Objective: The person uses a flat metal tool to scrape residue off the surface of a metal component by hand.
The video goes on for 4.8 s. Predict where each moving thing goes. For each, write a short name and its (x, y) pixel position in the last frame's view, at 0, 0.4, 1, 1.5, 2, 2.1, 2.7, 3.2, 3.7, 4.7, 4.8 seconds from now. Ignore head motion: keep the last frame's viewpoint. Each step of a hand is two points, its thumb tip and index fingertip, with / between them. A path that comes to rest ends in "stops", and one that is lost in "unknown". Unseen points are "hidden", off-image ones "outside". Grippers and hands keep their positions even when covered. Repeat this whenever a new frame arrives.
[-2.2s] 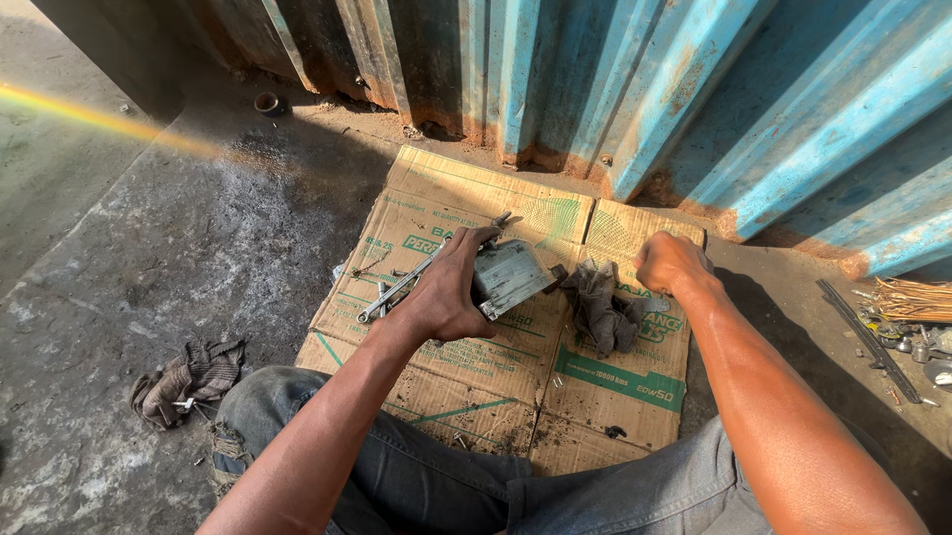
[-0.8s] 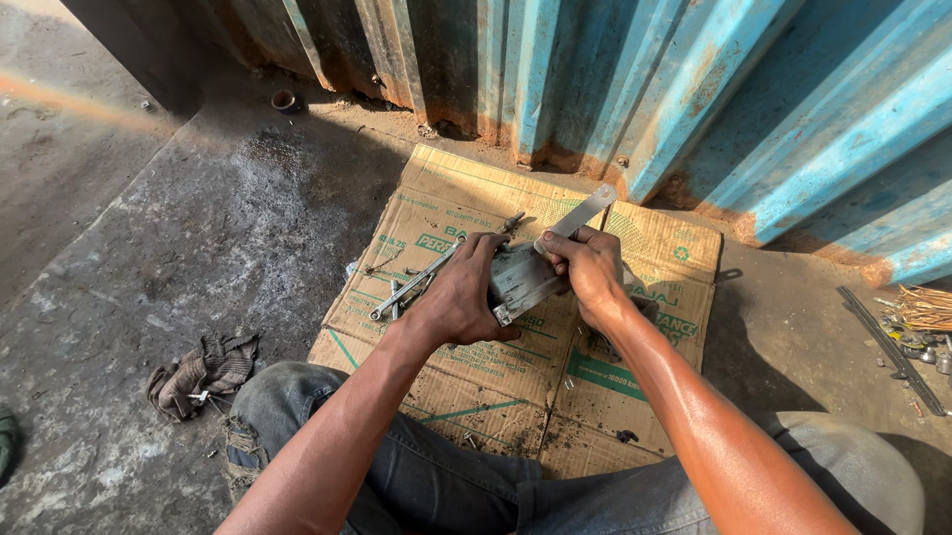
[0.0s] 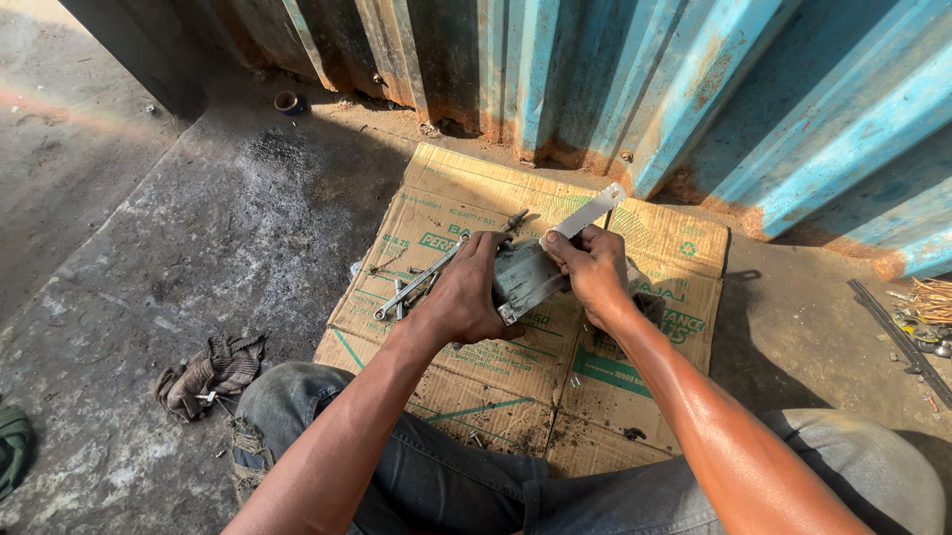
flat metal scraper blade: (582, 217) (579, 219) (558, 215) (557, 215) (552, 218) (556, 216) (547, 220) (555, 218) (551, 220) (532, 232) (547, 229)
right hand: (547, 238)/(547, 246) (545, 238)/(544, 248) (527, 247)/(525, 249) (526, 246)/(525, 243) (525, 250)/(525, 255) (526, 246)/(524, 251) (519, 261)/(521, 257) (519, 252)/(523, 250) (516, 255)/(523, 248) (508, 273)/(514, 265) (518, 268)/(525, 266)

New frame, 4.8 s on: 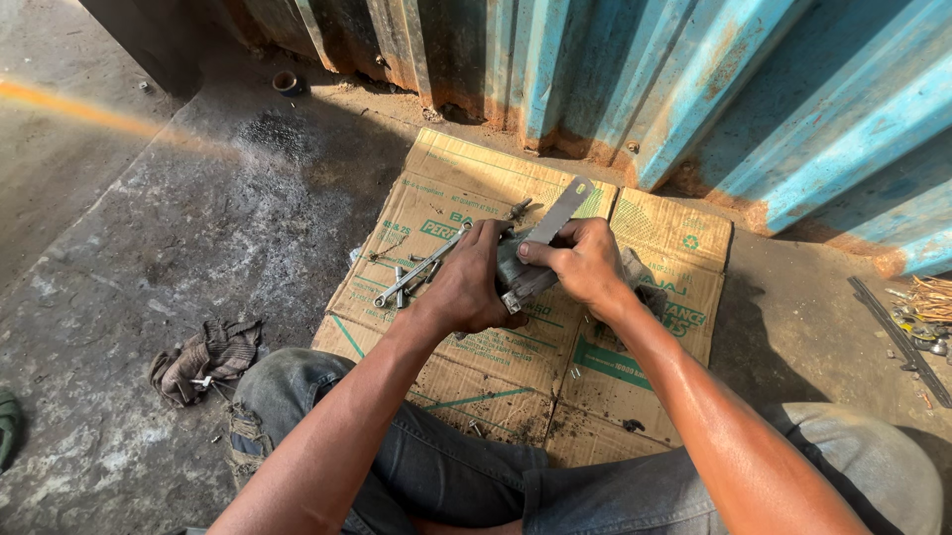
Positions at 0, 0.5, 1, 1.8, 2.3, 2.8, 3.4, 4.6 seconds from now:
flat metal scraper blade: (556, 215) (557, 231) (552, 229) (546, 231) (549, 232) (547, 239) (547, 246) (552, 238)
right hand: (525, 255)/(532, 253) (525, 270)/(533, 262) (527, 273)/(528, 261) (540, 263)/(530, 251) (544, 267)/(530, 256) (534, 270)/(530, 258) (541, 269)/(530, 264) (541, 258)/(527, 253)

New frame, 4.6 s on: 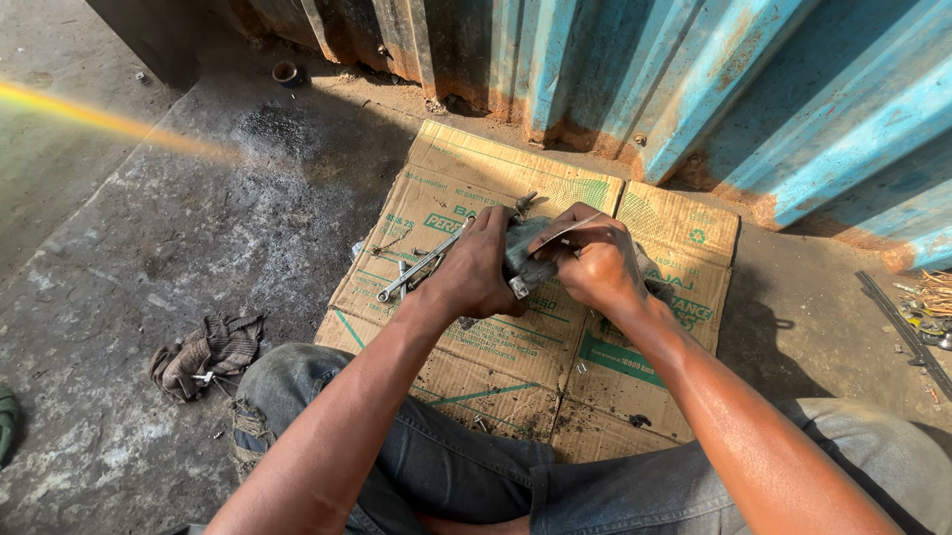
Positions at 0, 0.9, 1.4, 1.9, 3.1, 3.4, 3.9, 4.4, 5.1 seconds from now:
grey metal engine cover: (525, 256) (525, 257) (532, 259) (513, 290) (519, 288) (515, 287) (519, 286) stops
flat metal scraper blade: (562, 233) (553, 240) (590, 216) (568, 226) (568, 222) (553, 230) (572, 217) (583, 208) (575, 217)
left hand: (521, 313)/(507, 218) (524, 309)/(509, 223) (519, 314)/(509, 222) (496, 337)/(491, 241) (510, 332)/(493, 240) (511, 326)/(491, 237) (511, 329)/(490, 240) stops
right hand: (551, 253)/(537, 247) (550, 256)/(529, 251) (569, 243)/(567, 238) (545, 243)/(548, 252) (541, 235)/(543, 244) (523, 249)/(539, 263) (549, 233)/(552, 234) (560, 225)/(561, 229) (555, 230)/(563, 234)

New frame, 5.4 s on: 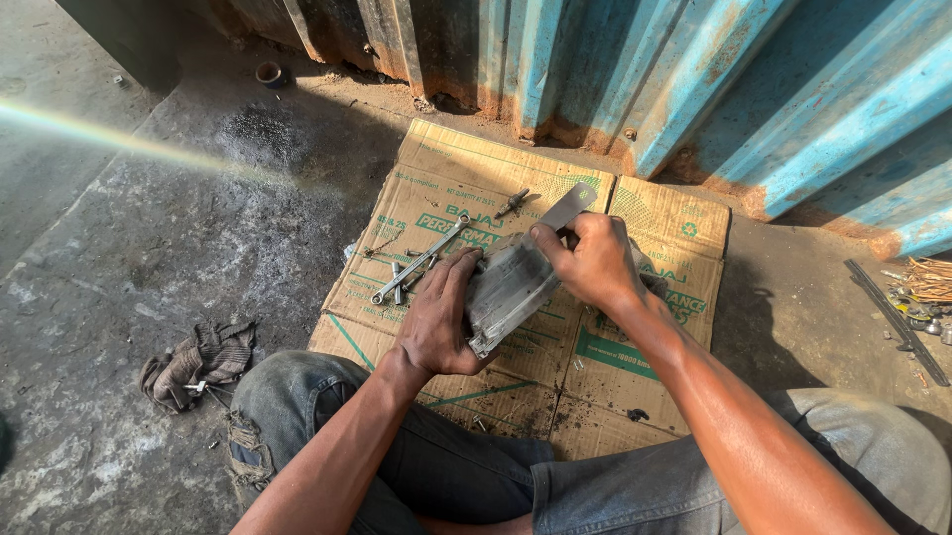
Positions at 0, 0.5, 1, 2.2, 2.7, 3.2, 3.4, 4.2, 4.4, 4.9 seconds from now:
flat metal scraper blade: (561, 214) (566, 211) (573, 219) (559, 229) (571, 247) (554, 248) (558, 243) stops
right hand: (536, 233)/(542, 236) (541, 233)/(555, 236) (546, 236)/(548, 237) (535, 238)/(542, 242) (543, 271)/(543, 269) (530, 276)/(533, 271) (539, 268)/(541, 264) stops

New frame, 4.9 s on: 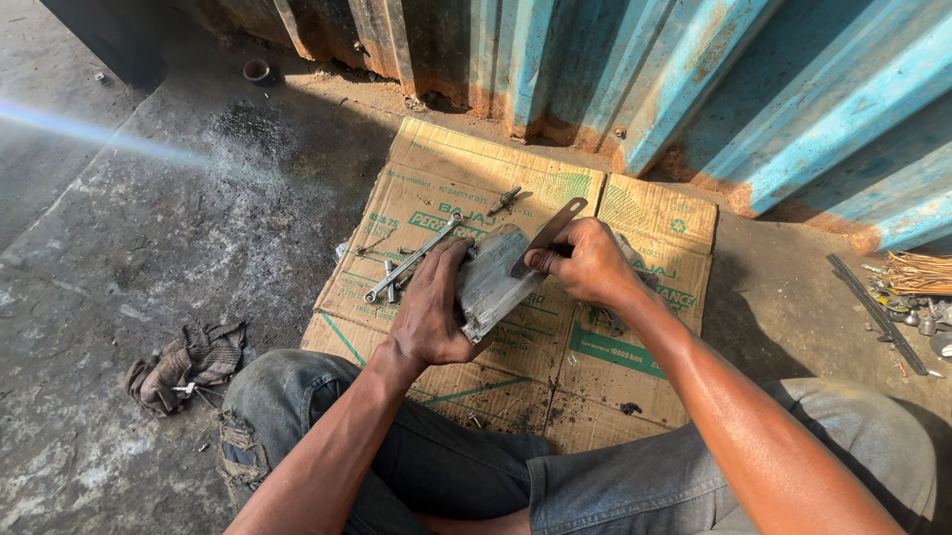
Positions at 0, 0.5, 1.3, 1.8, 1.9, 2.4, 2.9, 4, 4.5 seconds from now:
flat metal scraper blade: (550, 235) (550, 233) (547, 233) (547, 232) (543, 236) (548, 231) (544, 234) (553, 313) (553, 313)
dirty grey rag: (619, 288) (619, 288) (619, 288) (619, 288) (619, 288) (619, 288) (619, 288) (608, 285) (476, 287)
left hand: (486, 331)/(465, 241) (487, 332)/(466, 241) (487, 332)/(464, 241) (483, 332)/(461, 242) (485, 333)/(464, 243) (484, 330)/(459, 241) (484, 331)/(462, 241) (474, 332)/(455, 239) (503, 322)/(480, 244)
right hand: (532, 261)/(531, 254) (531, 260)/(533, 253) (532, 260)/(530, 255) (527, 258)/(527, 250) (526, 264)/(525, 256) (528, 253)/(528, 247) (528, 260)/(526, 256) (604, 305)/(604, 261) (478, 292)/(502, 236)

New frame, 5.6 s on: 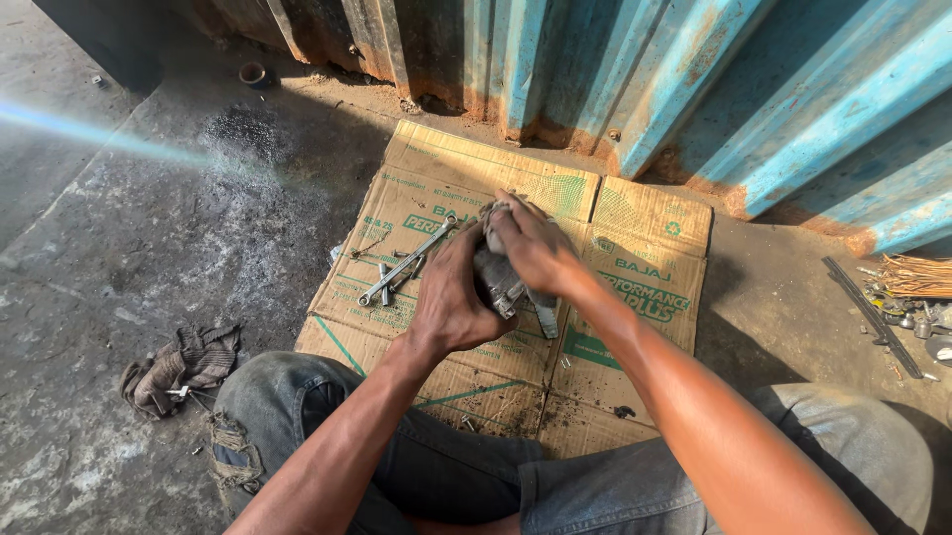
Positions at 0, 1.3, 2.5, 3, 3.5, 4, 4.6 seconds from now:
grey metal engine cover: (501, 278) (522, 287) (500, 292) (514, 286) (480, 279) (482, 286) (471, 257)
flat metal scraper blade: (546, 317) (546, 317) (546, 317) (546, 317) (546, 317) (546, 317) (557, 260)
dirty grey rag: (509, 229) (510, 222) (505, 237) (497, 250) (535, 244) (661, 278) (661, 278)
left hand: (511, 310)/(486, 225) (517, 324)/(502, 231) (480, 325)/(487, 235) (482, 321)/(465, 244) (457, 339)/(448, 233) (440, 353)/(459, 235) (503, 300)/(443, 222)
right hand: (499, 216)/(510, 191) (517, 188)/(530, 212) (478, 247)/(519, 216) (430, 275)/(468, 224) (550, 208)/(546, 189) (562, 304)/(583, 287) (552, 278)/(554, 273)

